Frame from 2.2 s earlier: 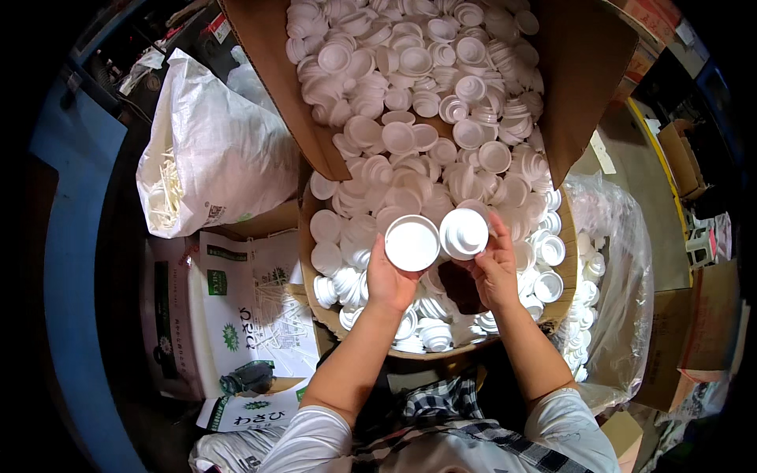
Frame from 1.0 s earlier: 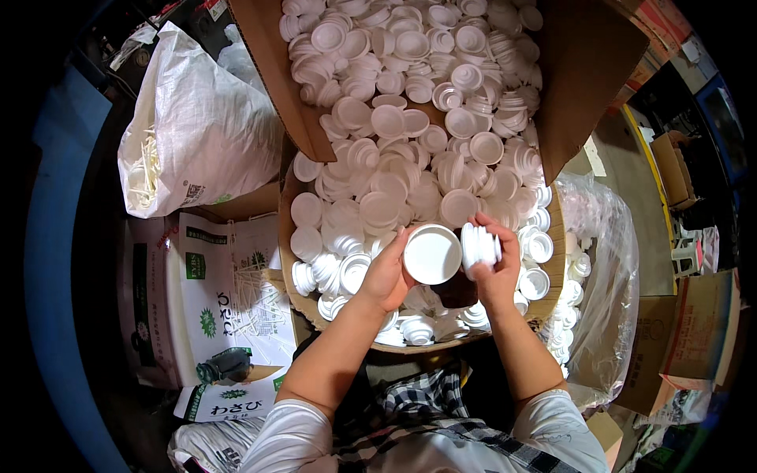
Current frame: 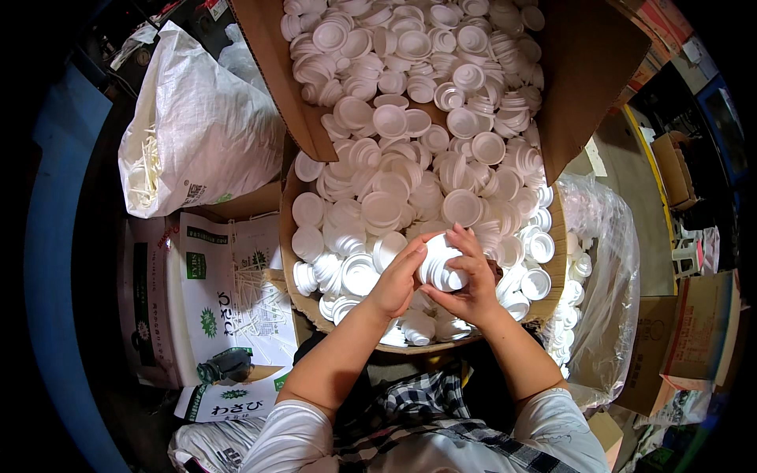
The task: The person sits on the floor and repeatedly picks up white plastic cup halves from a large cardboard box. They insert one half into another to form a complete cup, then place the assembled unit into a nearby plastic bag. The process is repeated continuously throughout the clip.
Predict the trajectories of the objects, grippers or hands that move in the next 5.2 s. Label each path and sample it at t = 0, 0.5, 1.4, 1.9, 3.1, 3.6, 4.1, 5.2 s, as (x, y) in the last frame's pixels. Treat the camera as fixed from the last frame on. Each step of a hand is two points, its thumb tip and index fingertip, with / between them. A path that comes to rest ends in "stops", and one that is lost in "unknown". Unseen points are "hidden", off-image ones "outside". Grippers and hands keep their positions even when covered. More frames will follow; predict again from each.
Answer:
white plastic shallow lid: (435, 257) (441, 245) (579, 242) hidden hidden hidden hidden hidden
white stepped plastic cup half: (446, 266) (443, 256) (577, 244) hidden hidden hidden hidden hidden
white plastic shallow lid: hidden hidden hidden (397, 238) (445, 246) (434, 226) (424, 221) (462, 246)
white stepped plastic cup half: hidden hidden hidden hidden (549, 222) (444, 257) (442, 251) (475, 260)
left hand: (425, 246)/(444, 234) (445, 261)/(442, 228) (381, 254)/(379, 228) (387, 230)/(386, 222) (409, 227)/(445, 225) (412, 232)/(425, 218) (417, 237)/(414, 212) (438, 242)/(463, 230)
right hand: (427, 289)/(448, 263) (446, 280)/(471, 220) (588, 236)/(585, 239) (567, 299)/(562, 312) (544, 243)/(555, 232) (461, 281)/(464, 247) (448, 285)/(462, 236) (463, 280)/(495, 231)

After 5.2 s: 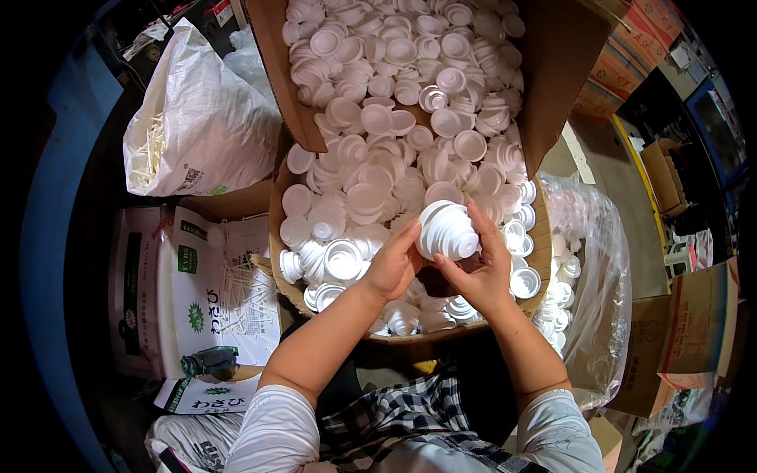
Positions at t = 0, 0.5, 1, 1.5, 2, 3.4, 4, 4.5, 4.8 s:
white stepped plastic cup half: (453, 235) (451, 236) (438, 239) (442, 245) (443, 251) hidden hidden hidden hidden
brown cloth: (438, 280) (438, 280) (438, 280) (438, 280) (438, 280) (438, 280) (438, 280) (437, 256) (441, 257)
left hand: (416, 221)/(441, 211) (417, 222)/(440, 211) (446, 245)/(438, 214) (446, 254)/(440, 221) (441, 245)/(438, 218) (349, 379)/(351, 375) (361, 408)/(365, 405) (231, 331)/(235, 329) (249, 283)/(250, 284)
right hand: (442, 257)/(471, 207) (439, 257)/(466, 210) (432, 264)/(458, 212) (453, 245)/(460, 209) (454, 241)/(463, 223) (518, 358)/(519, 355) (507, 272)/(513, 260) (455, 274)/(464, 246) (460, 278)/(464, 264)

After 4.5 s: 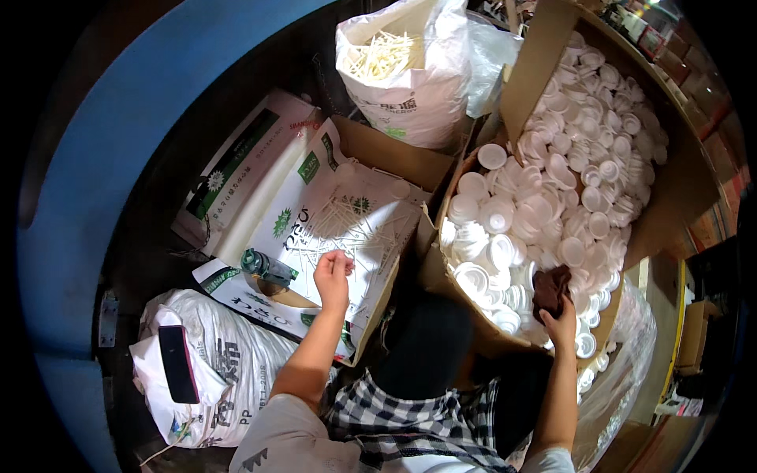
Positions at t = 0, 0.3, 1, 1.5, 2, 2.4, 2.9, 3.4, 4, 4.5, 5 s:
brown cloth: (550, 291) (551, 291) (561, 297) (563, 298) (560, 299) (554, 293) (585, 306) (598, 299) (592, 305) (592, 303) (559, 301)
white plastic shallow lid: (345, 173) (345, 173) (345, 173) (392, 175) (396, 196) (379, 210) (421, 212) (542, 293) (545, 283) (550, 277) (568, 282)
white plastic shallow lid: (400, 189) (400, 189) (400, 189) (400, 189) (393, 197) (391, 205) (437, 206) (541, 296) (540, 310) (540, 310) hidden
left hand: (343, 254)/(346, 255) (359, 225)/(359, 226) (360, 191)/(352, 186) (404, 202)/(398, 192) (392, 214)/(394, 213) (380, 230)/(383, 225) (416, 237)/(429, 229) (528, 303)/(525, 298) (535, 287)/(536, 264) (536, 279)/(534, 269) (544, 256)/(575, 274)
right hand: (546, 313)/(562, 296) (549, 318)/(555, 309) (557, 324)/(563, 315) (558, 323)/(562, 317) (557, 324)/(563, 313) (554, 320)/(559, 308) (591, 318)/(600, 309) (600, 303)/(607, 295) (601, 304)/(603, 295) (595, 301)/(601, 296) (544, 308)/(566, 291)

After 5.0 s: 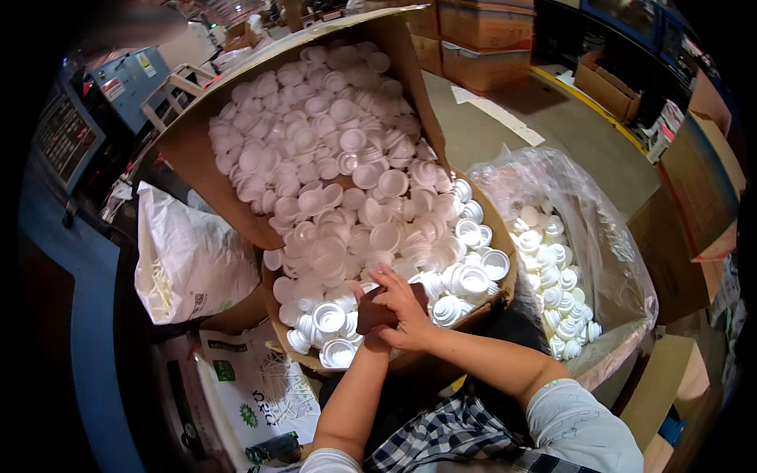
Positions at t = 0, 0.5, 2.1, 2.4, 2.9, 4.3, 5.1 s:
brown cloth: (381, 309) (392, 288) (410, 279) (411, 303) (391, 315) stops
white plastic shallow lid: (369, 290) (392, 308) (392, 299) (383, 298) (360, 289) (365, 286) (363, 301)
white stepped plastic cup half: hidden hidden hidden hidden (423, 250) (415, 257) (405, 265)
left hand: (348, 286)/(382, 267) (384, 320)/(388, 277) (382, 309)/(384, 286) (377, 296)/(378, 288) (329, 294)/(353, 278) (337, 285)/(364, 270) (340, 285)/(365, 278)
right hand: (378, 325)/(375, 297) (398, 291)/(392, 275) (382, 285)/(391, 268) (395, 266)/(393, 274) (414, 259)/(429, 242) (431, 233)/(403, 244) (409, 288)/(416, 255)

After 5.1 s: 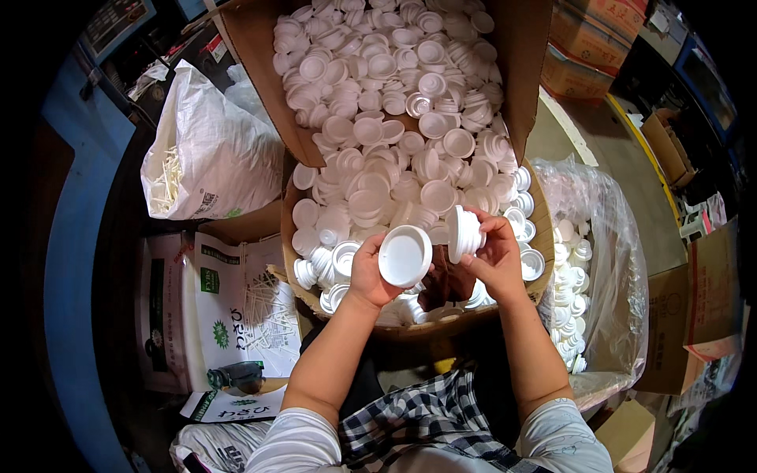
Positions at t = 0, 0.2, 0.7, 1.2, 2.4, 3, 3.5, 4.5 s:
white plastic shallow lid: (405, 255) (406, 261) (407, 267) (410, 249) (417, 254) (430, 240) (529, 204) hidden
white stepped plastic cup half: (466, 234) (466, 234) (464, 241) (453, 248) (427, 257) (432, 253) (529, 209) hidden
left hand: (381, 229)/(413, 230) (379, 227)/(409, 232) (367, 223)/(406, 239) (382, 229)/(416, 220) (392, 231)/(429, 230) (421, 258)/(422, 229) (381, 211)/(385, 202) (399, 227)/(389, 206)
right hand: (462, 260)/(480, 227) (468, 258)/(483, 221) (474, 261)/(479, 220) (450, 270)/(457, 226) (431, 281)/(428, 246) (441, 273)/(446, 224) (522, 221)/(533, 211) (557, 277)/(554, 285)

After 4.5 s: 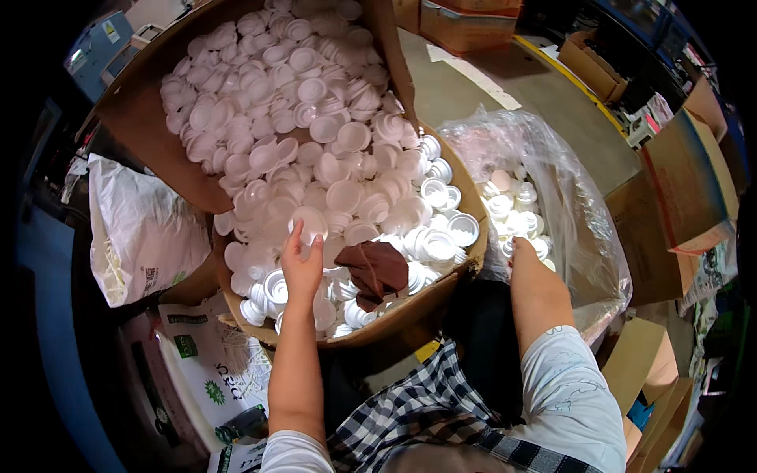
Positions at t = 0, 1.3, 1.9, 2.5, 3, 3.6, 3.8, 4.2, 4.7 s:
white plastic shallow lid: (307, 226) (335, 240) (343, 237) (341, 240) (332, 240) (332, 242) (336, 243) (341, 240) (341, 238)
white stepped plastic cup half: hidden (391, 250) (372, 223) (388, 211) (388, 201) (372, 220) (353, 236) (349, 243) (350, 247)
left hand: (318, 240)/(303, 223) (299, 236)/(325, 216) (313, 237)/(341, 218) (310, 237)/(337, 221) (303, 242)/(313, 226) (303, 239)/(327, 223) (314, 245)/(329, 224) (321, 250)/(326, 225) (329, 249)/(330, 227)
right hand: (508, 228)/(509, 237) (404, 242)/(389, 236) (373, 240)/(372, 200) (398, 203)/(381, 196) (387, 216)/(391, 188) (375, 236)/(378, 200) (365, 259)/(358, 217) (363, 266)/(352, 228) (362, 267)/(350, 229)

